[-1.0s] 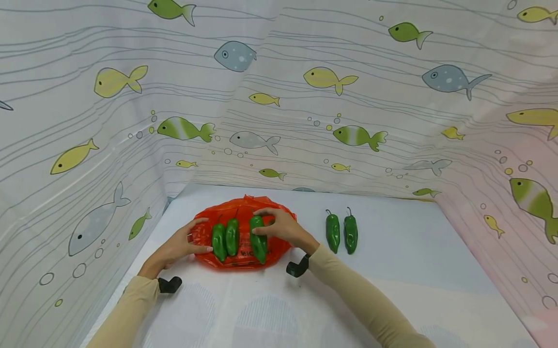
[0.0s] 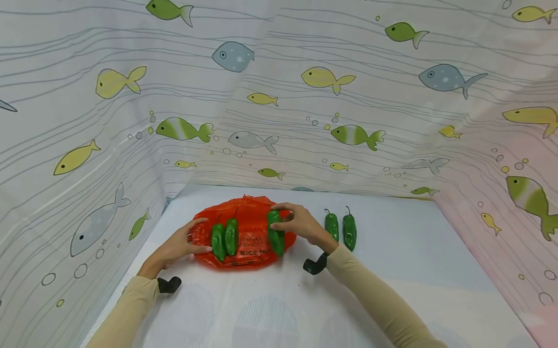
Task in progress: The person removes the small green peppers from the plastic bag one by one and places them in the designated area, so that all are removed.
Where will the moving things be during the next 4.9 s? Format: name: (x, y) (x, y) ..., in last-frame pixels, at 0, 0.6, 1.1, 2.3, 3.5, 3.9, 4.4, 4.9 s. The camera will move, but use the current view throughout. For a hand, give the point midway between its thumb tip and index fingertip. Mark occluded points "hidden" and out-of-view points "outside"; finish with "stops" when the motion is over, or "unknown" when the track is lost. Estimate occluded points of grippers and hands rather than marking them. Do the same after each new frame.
small green pepper: (276, 233) (293, 231) (309, 229) (346, 229) (363, 231) stops
right hand: (266, 219) (283, 217) (300, 214) (341, 215) (359, 217) (360, 219) stops

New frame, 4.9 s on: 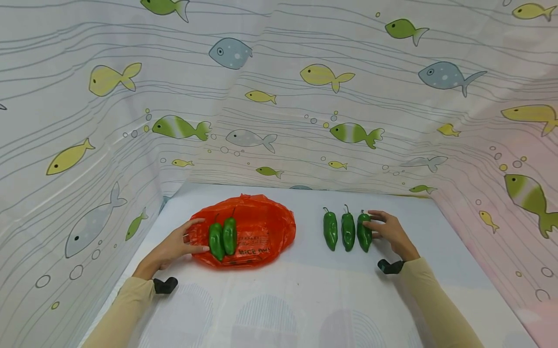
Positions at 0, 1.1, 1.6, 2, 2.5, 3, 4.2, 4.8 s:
right hand: (363, 217) (339, 207) (317, 207) (300, 208) (278, 212) (259, 217) (236, 221) (227, 226)

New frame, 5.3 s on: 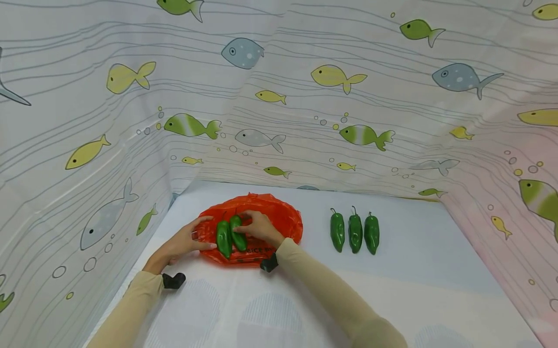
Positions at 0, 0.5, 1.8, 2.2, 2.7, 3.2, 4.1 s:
small green pepper: (238, 234) (238, 234) (241, 236) (244, 237) (251, 239) (258, 241) (272, 237)
right hand: (230, 223) (227, 223) (231, 224) (234, 225) (241, 227) (247, 228) (262, 224)

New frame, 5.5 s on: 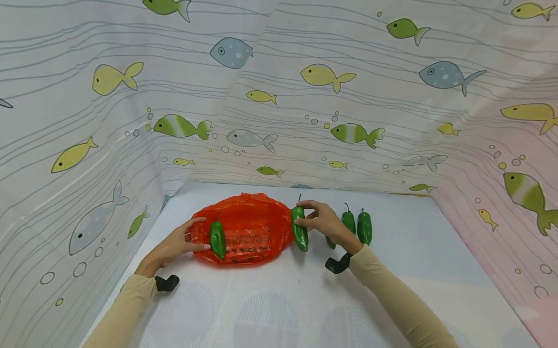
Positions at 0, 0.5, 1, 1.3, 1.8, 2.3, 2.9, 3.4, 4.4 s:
small green pepper: (300, 229) (313, 229) (328, 230) (335, 229) (347, 229) (358, 232) (370, 234) (378, 235) (380, 234)
right hand: (291, 215) (306, 214) (321, 215) (329, 215) (342, 215) (352, 217) (366, 219) (373, 220) (376, 220)

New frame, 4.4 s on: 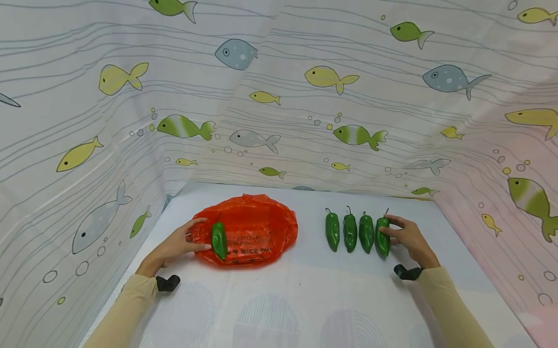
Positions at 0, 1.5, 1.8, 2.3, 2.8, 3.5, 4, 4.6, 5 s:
right hand: (378, 223) (381, 215) (378, 210) (365, 206) (347, 204) (320, 204) (300, 206) (279, 210) (264, 216)

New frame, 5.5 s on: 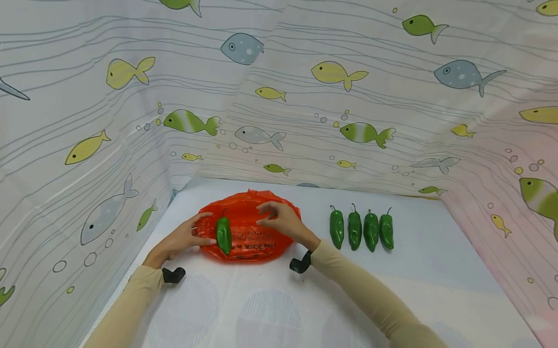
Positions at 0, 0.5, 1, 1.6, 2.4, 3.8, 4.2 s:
small green pepper: (224, 236) (224, 236) (224, 236) (225, 236) (223, 235) (231, 234) (237, 237)
right hand: (251, 218) (236, 222) (228, 223) (215, 227) (213, 225) (221, 223) (227, 224)

